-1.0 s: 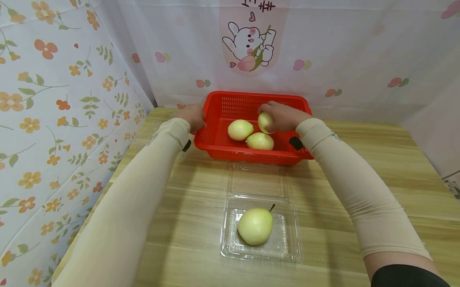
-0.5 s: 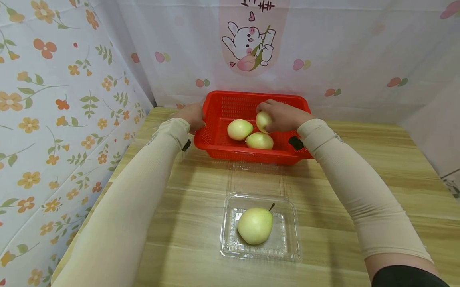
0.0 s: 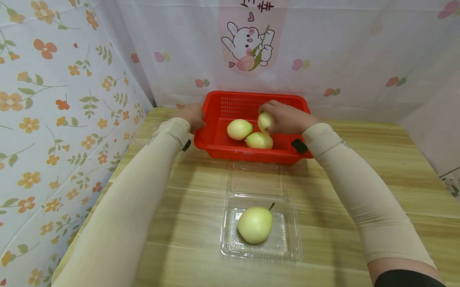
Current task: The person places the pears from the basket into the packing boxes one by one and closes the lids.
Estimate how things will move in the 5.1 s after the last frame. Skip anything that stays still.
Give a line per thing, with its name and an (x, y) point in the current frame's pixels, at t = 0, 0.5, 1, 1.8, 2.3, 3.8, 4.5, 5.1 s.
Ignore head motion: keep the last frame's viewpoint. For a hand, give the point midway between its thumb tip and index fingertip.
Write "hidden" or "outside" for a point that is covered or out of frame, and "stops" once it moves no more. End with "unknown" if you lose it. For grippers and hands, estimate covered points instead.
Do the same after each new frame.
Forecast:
yellow-green pear: (265, 122) (269, 123) (272, 125) (276, 132) (275, 136) (282, 159) (282, 171) (284, 186)
right hand: (267, 122) (269, 125) (272, 127) (275, 134) (276, 138) (283, 160) (284, 174) (285, 190)

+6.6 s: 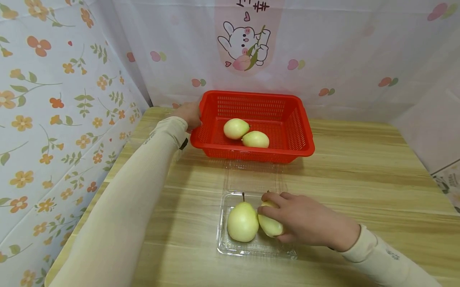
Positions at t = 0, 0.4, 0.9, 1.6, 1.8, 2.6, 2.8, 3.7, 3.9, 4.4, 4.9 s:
yellow-green pear: (272, 219) (271, 223) (271, 231) (271, 235) (272, 235) (272, 235) (272, 235) (272, 235) (272, 235) (271, 238) (274, 243)
yellow-green pear: (243, 222) (243, 222) (243, 222) (243, 222) (243, 222) (243, 222) (243, 222) (243, 222) (243, 222) (248, 227) (251, 233)
left hand: (199, 124) (199, 124) (200, 124) (199, 125) (200, 124) (212, 115) (216, 124) (223, 177) (225, 183) (228, 187) (228, 194)
right hand: (271, 226) (271, 231) (271, 239) (270, 234) (271, 229) (288, 178) (291, 173) (294, 189) (293, 192) stops

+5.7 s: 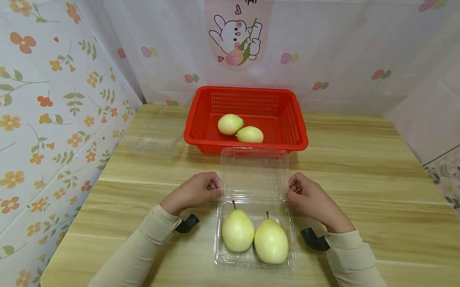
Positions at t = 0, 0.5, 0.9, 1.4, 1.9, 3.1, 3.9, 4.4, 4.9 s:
yellow-green pear: (271, 242) (270, 234) (268, 223) (267, 206) (264, 200) (261, 184) stops
yellow-green pear: (238, 231) (237, 223) (237, 213) (237, 198) (235, 190) (235, 176) stops
clear plastic clamshell box: (254, 219) (254, 213) (254, 206) (254, 195) (252, 191) (249, 179) stops
left hand: (222, 194) (223, 187) (223, 179) (221, 172) (223, 166) (225, 173) (223, 174) (223, 174) (218, 169)
right hand: (293, 192) (291, 186) (292, 180) (293, 179) (293, 169) (282, 180) (280, 179) (281, 180) (286, 173)

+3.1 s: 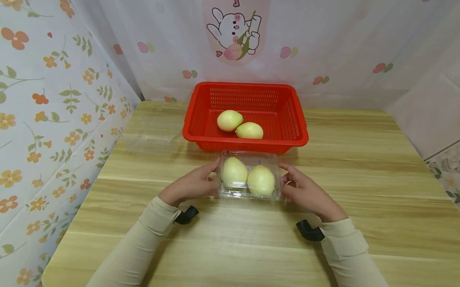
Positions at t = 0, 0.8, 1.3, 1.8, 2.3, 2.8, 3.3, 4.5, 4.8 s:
yellow-green pear: (261, 181) (261, 178) (262, 177) (262, 178) (262, 178) (264, 179) (270, 181) (289, 185) (296, 187)
yellow-green pear: (234, 173) (235, 171) (234, 170) (234, 172) (235, 172) (237, 173) (241, 175) (259, 178) (266, 179)
clear plastic clamshell box: (249, 176) (249, 173) (249, 173) (249, 173) (249, 173) (251, 174) (257, 175) (276, 180) (283, 181)
left hand: (224, 170) (222, 171) (223, 171) (218, 167) (220, 167) (222, 168) (227, 169) (244, 173) (251, 173)
right hand: (282, 177) (280, 176) (281, 176) (286, 170) (283, 168) (285, 169) (290, 170) (311, 173) (318, 174)

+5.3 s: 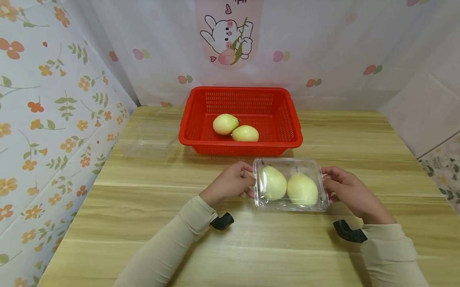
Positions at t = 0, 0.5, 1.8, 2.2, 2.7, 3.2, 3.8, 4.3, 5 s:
yellow-green pear: (302, 190) (313, 190) (344, 195) (346, 195) (346, 196) stops
yellow-green pear: (272, 183) (282, 184) (313, 188) stops
clear plastic clamshell box: (290, 185) (301, 185) (332, 188) (335, 189) (334, 190) (330, 190) stops
left hand: (257, 177) (268, 177) (298, 181) (300, 182) (300, 184) (290, 183) (279, 176) (272, 180) (257, 183)
right hand: (324, 177) (335, 177) (364, 181) (364, 182) (365, 181) (371, 172) (368, 163) (358, 155) (332, 145)

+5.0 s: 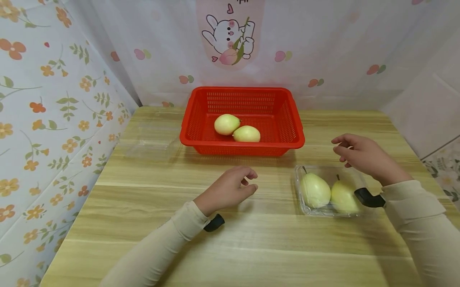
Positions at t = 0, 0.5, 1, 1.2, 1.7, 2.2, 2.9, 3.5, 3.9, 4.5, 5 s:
left hand: (258, 184) (252, 183) (250, 182) (249, 181) (250, 181) (249, 179) (248, 172) (245, 166) (234, 157) (204, 140) (170, 127)
right hand: (335, 146) (320, 137) (311, 130) (309, 127) (304, 120) (299, 122) stops

